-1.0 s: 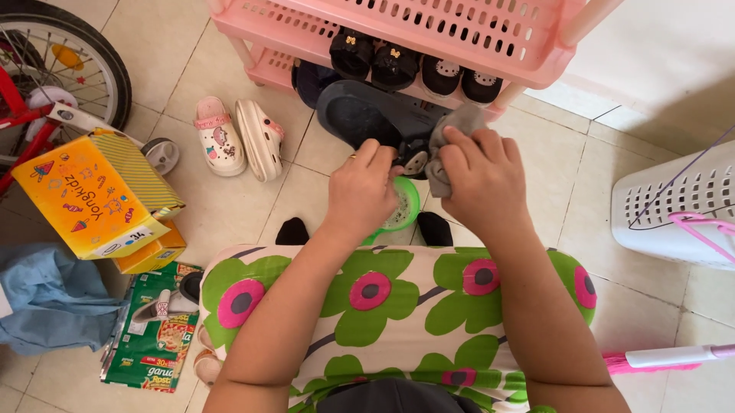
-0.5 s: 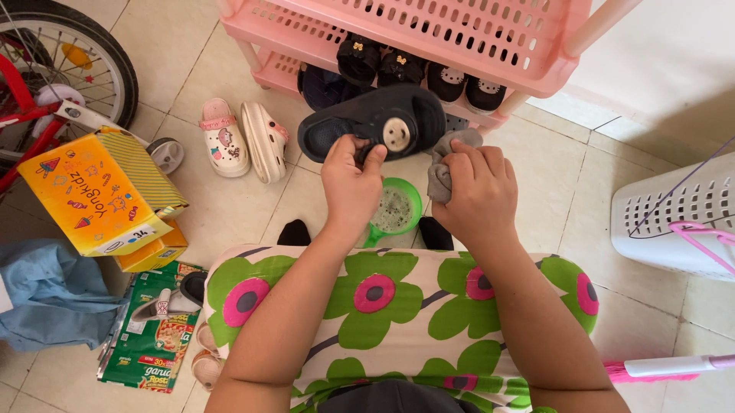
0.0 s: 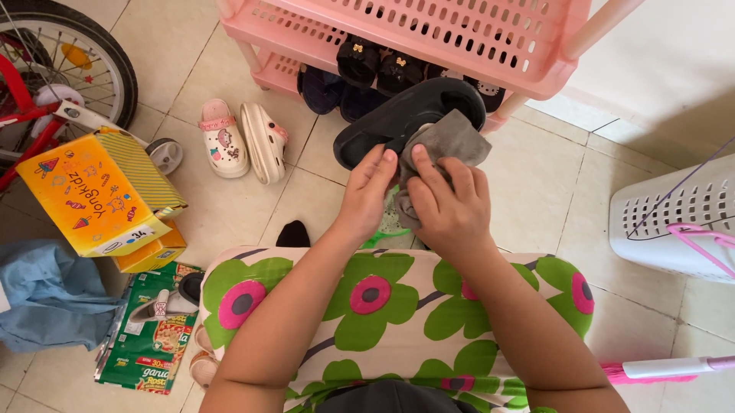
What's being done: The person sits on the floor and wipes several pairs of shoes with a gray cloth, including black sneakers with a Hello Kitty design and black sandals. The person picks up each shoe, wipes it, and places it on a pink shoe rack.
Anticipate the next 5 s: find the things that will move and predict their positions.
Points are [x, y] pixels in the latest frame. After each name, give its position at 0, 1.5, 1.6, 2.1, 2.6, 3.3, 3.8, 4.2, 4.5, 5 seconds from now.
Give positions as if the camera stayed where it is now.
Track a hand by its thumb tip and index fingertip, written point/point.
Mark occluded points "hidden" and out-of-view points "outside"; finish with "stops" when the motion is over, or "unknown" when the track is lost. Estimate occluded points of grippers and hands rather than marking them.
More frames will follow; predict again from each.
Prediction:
gray cloth: [442, 151] [422, 181] [405, 198] [403, 207] [416, 209] [443, 201] [441, 203] [463, 189] [463, 172] [483, 155]
black sandal with round white charm: [404, 122] [394, 118] [394, 118] [375, 111] [314, 100] [328, 51] [322, 46] stops
black sandal with round white charm: [192, 287] [192, 287] [192, 287] [192, 287] [192, 287] [192, 287] [192, 287] [192, 287] [192, 287] [201, 306]
left hand: [385, 160]/[403, 157] [387, 147]/[387, 161] [381, 143]/[382, 157] [375, 141]/[372, 144] [310, 113]/[304, 103] [314, 50]/[316, 50] [293, 63]/[286, 60] [226, 200]/[224, 201] [212, 317]/[209, 318] [241, 289]/[228, 285]
right hand: [423, 179]/[415, 185] [414, 198]/[414, 193] [403, 204]/[400, 201] [406, 210]/[399, 201] [420, 215]/[417, 200] [437, 213]/[441, 192] [437, 213]/[440, 188] [453, 184]/[461, 164] [453, 159]/[450, 149] [474, 142]/[478, 134]

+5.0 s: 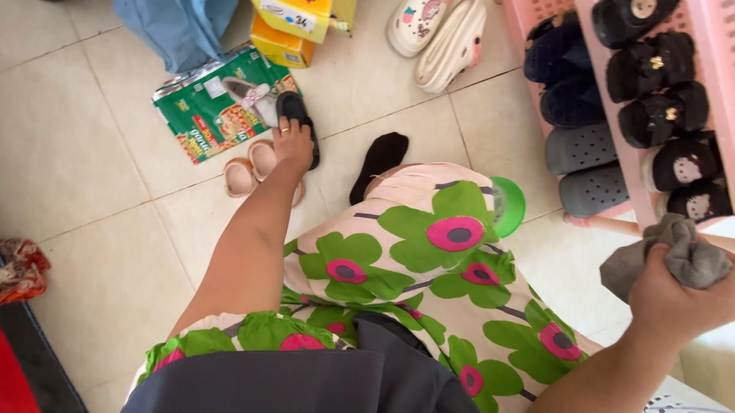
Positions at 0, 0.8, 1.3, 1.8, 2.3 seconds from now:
gray cloth: [666, 258] [674, 267] [730, 264] [645, 256] [693, 253]
black sandal with round white charm: [299, 127] [533, 80] [696, 214] [730, 200] [712, 205]
left hand: [313, 140]/[306, 126] [495, 58]/[486, 62] [653, 176]/[633, 183] [646, 172]/[642, 179] [640, 184]/[628, 189]
right hand: [673, 242]/[688, 241] [667, 250]/[707, 254] [693, 266]/[690, 267] [612, 261]/[615, 260] [656, 253]/[641, 250]

